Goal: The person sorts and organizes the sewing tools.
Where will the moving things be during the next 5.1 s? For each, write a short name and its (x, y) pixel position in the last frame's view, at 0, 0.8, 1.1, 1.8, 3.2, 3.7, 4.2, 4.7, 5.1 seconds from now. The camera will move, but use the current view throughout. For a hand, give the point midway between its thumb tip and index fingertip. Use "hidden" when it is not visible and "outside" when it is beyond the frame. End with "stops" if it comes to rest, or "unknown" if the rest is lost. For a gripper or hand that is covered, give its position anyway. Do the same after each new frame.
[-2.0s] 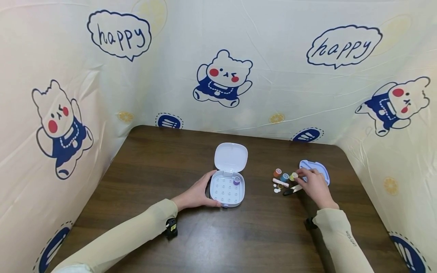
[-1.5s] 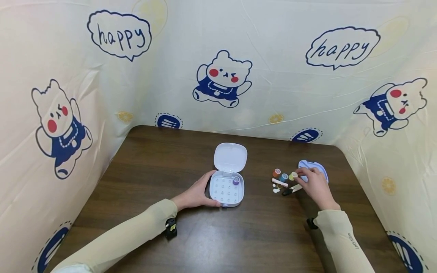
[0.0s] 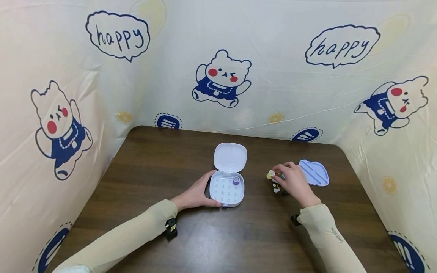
yellow thread spool: (270, 174) (256, 175) (250, 175) (236, 176) (231, 179) stops
right hand: (267, 175) (252, 175) (245, 175) (231, 176) (224, 180) (224, 180) (225, 179) (230, 179) (239, 178)

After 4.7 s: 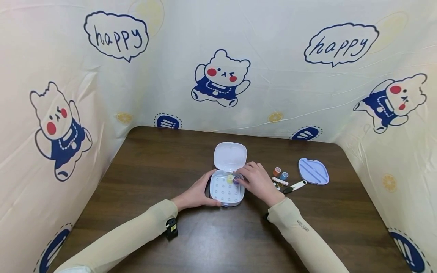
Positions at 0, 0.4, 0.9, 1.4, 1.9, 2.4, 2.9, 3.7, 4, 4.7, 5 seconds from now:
right hand: (230, 178) (238, 177) (249, 176) (262, 176) (274, 175) (279, 174) (280, 175) (280, 175) (281, 175) (276, 175) (272, 176)

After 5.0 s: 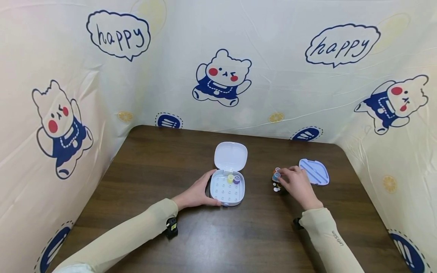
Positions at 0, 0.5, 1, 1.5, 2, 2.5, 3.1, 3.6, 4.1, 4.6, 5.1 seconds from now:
blue thread spool: (276, 177) (270, 177) (265, 176) (260, 175) (252, 176) (245, 176) (237, 175) (231, 175) (224, 174) stops
right hand: (272, 176) (266, 177) (261, 176) (255, 175) (248, 176) (240, 176) (232, 175) (225, 175) (219, 176) stops

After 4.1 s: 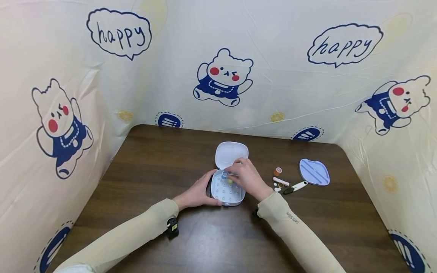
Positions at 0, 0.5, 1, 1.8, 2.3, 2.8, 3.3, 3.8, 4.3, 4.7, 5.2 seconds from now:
right hand: (220, 176) (218, 177) (218, 178) (218, 178) (223, 177) (234, 176) (246, 173) (258, 172) (268, 170) (273, 169) (273, 168)

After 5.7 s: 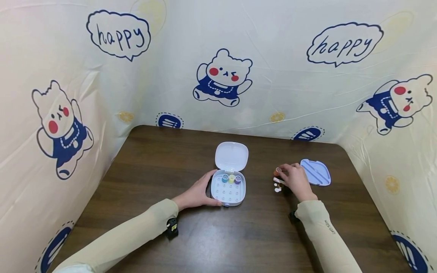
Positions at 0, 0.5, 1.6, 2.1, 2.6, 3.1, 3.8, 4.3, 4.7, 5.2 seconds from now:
orange thread spool: (277, 172) (277, 172) (269, 174) (262, 174) (255, 175) (245, 174) (231, 174) (223, 174) (219, 174) (218, 176)
right hand: (273, 170) (273, 170) (264, 173) (257, 174) (249, 174) (239, 174) (223, 174) (215, 174) (212, 175) (212, 176)

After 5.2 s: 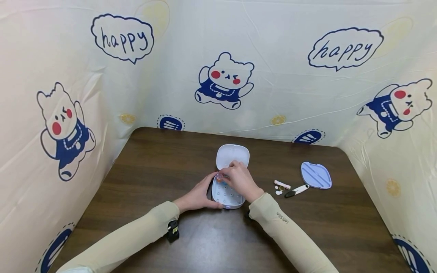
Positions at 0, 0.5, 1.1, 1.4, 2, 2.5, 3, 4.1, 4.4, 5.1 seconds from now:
right hand: (213, 178) (213, 179) (213, 180) (213, 179) (216, 178) (228, 176) (244, 176) (288, 176) (299, 178) (312, 177)

